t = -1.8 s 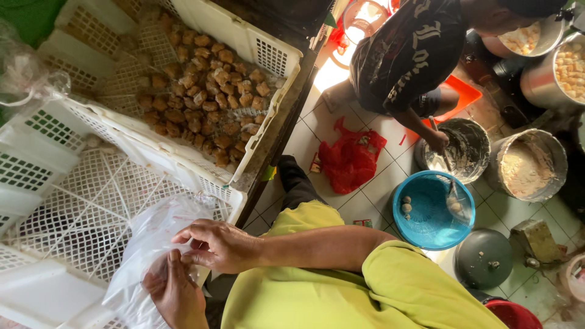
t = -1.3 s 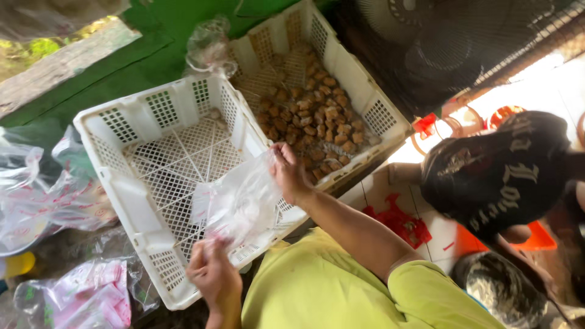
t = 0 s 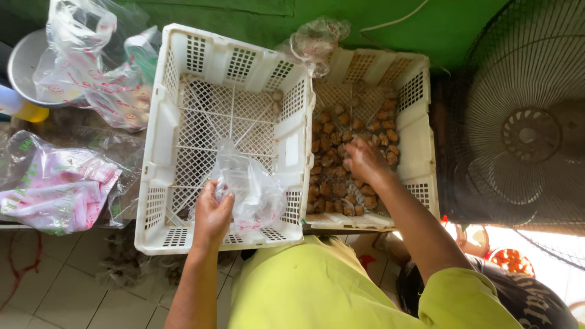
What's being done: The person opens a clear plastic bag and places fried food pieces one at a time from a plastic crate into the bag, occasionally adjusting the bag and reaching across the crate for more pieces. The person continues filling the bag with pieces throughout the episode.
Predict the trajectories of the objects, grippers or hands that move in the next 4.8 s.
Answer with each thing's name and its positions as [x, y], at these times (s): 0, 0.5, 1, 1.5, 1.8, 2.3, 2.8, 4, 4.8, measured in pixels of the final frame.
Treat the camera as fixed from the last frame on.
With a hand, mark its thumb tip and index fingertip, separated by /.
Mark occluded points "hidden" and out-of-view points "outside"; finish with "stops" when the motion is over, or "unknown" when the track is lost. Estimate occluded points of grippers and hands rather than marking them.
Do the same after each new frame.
left hand: [233, 194]/[228, 185] [231, 186]/[231, 184] [233, 189]/[229, 178] [225, 186]/[225, 181] [223, 190]/[225, 183] [234, 201]/[225, 184] [227, 195]/[235, 188] [221, 195]/[226, 183] [227, 194]/[233, 179]
right hand: [339, 159]/[341, 148] [340, 163]/[345, 146] [290, 169]/[284, 168] [264, 208]/[259, 201] [325, 142]/[325, 134] [324, 139]/[320, 134] [248, 198]/[243, 190] [318, 173]/[302, 170] [333, 157]/[333, 157]

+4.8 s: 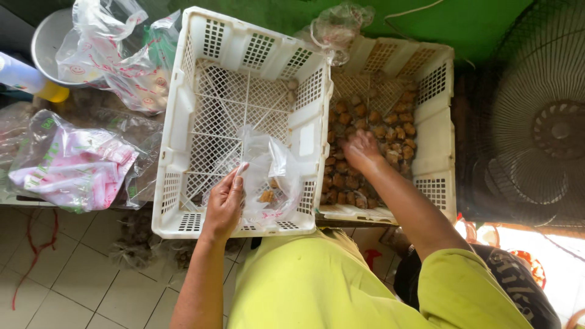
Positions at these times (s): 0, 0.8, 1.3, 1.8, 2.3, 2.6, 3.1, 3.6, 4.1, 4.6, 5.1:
clear plastic bag with red print: [268, 181] [265, 179] [264, 176] [265, 172] [270, 177] [266, 177] [266, 169] [266, 177] [265, 179] [264, 170] [267, 175]
left hand: [242, 180]/[248, 166] [238, 182]/[242, 164] [252, 194]/[232, 169] [242, 187]/[247, 170] [241, 190]/[242, 170] [242, 187]/[241, 168] [239, 185]/[244, 169] [238, 186]/[240, 170] [248, 189]/[247, 171] [246, 190]/[243, 164] [247, 188]/[248, 175]
right hand: [348, 149]/[347, 149] [335, 161]/[334, 157] [347, 173]/[341, 159] [285, 195]/[273, 182] [342, 131]/[341, 122] [343, 119]/[337, 106] [261, 194]/[254, 182] [319, 113]/[318, 103] [324, 150]/[322, 136] [265, 198]/[259, 182] [359, 127]/[352, 120]

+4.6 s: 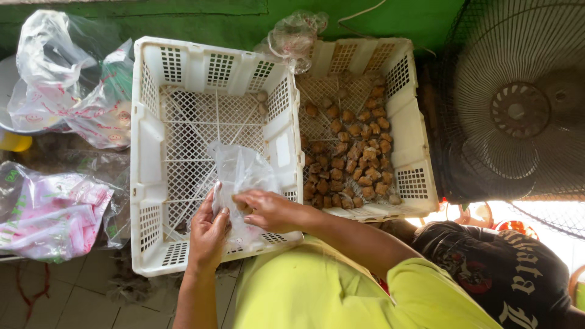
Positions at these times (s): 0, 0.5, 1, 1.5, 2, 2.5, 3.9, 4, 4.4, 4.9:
fried food piece: hidden hidden hidden hidden hidden hidden hidden hidden [288, 182] [321, 160]
left hand: [227, 211]/[220, 184] [228, 208]/[227, 195] [221, 207]/[223, 188] [229, 209]/[220, 197] [221, 206]/[222, 188] [218, 210]/[217, 191] [217, 210]/[217, 190] [218, 211]/[218, 190] [232, 216]/[224, 190] [237, 216]/[223, 186]
right hand: [248, 215]/[240, 200] [334, 128]/[327, 121] [244, 218]/[235, 201] [309, 145]/[305, 134] [261, 198]/[254, 197] [329, 118]/[326, 111] [302, 116]/[302, 107] [305, 116]/[305, 108] [290, 179]/[280, 177] [322, 156]/[311, 155]

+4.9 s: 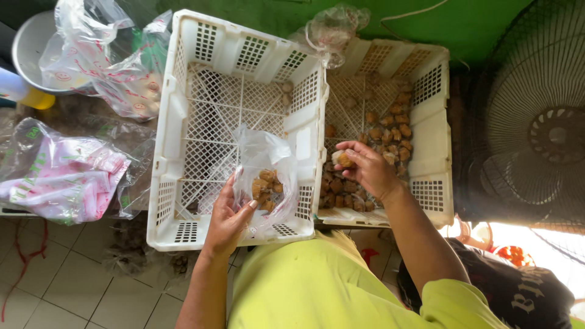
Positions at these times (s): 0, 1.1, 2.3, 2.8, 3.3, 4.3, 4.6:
left hand: [253, 203]/[242, 171] [229, 192]/[233, 183] [233, 199]/[238, 185] [227, 199]/[233, 187] [233, 191]/[238, 175] stops
right hand: [345, 155]/[332, 153] [341, 169]/[329, 161] [332, 194]/[314, 183] [350, 140]/[347, 132] [324, 159]/[318, 159] [346, 152]/[340, 144] [344, 139]/[338, 134]

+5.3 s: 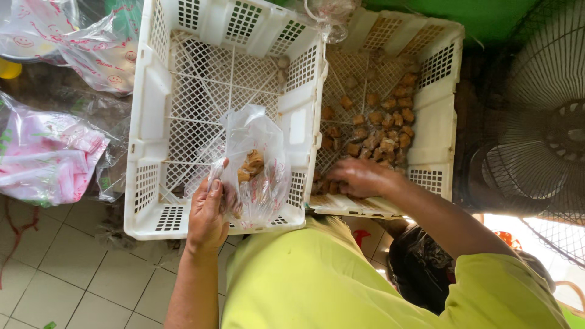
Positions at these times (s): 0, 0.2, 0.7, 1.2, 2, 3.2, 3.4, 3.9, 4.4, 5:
left hand: [216, 182]/[225, 161] [217, 183]/[227, 163] [222, 179]/[229, 158] [218, 182]/[228, 161] [213, 183]/[220, 160] [223, 180]/[235, 181] [219, 180]/[230, 177] [217, 183]/[223, 164] [212, 189]/[216, 169] [215, 187]/[222, 169]
right hand: [343, 189]/[329, 175] [327, 195]/[318, 192] [343, 139]/[340, 127] [278, 176]/[270, 172] [254, 185]/[249, 164] [252, 204]/[240, 187] [340, 136]/[338, 134] [350, 116]/[347, 107] [315, 115]/[316, 122] [355, 91]/[357, 88]

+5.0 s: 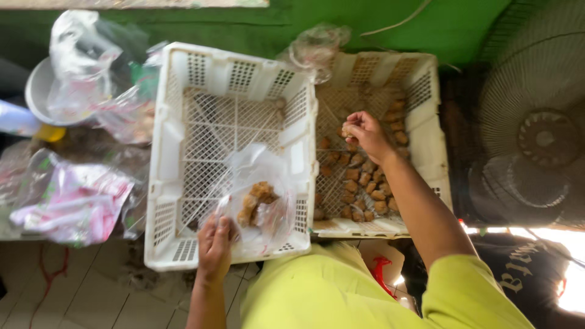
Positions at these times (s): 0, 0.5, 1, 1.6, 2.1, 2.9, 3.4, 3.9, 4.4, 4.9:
left hand: [224, 220]/[230, 203] [222, 222]/[229, 202] [223, 221]/[231, 201] [221, 221]/[227, 201] [221, 219]/[228, 201] [229, 228]/[225, 206] [228, 229]/[219, 202] [231, 231]/[224, 202] [236, 233]/[228, 202] [237, 233]/[229, 201]
right hand: [346, 122]/[348, 119] [275, 217]/[266, 213] [359, 159]/[358, 153] [333, 168]/[333, 169] [344, 152]/[338, 149] [363, 160]/[363, 152] [372, 144]/[365, 131] [255, 230]/[245, 217] [340, 132]/[332, 129] [259, 210]/[249, 200]

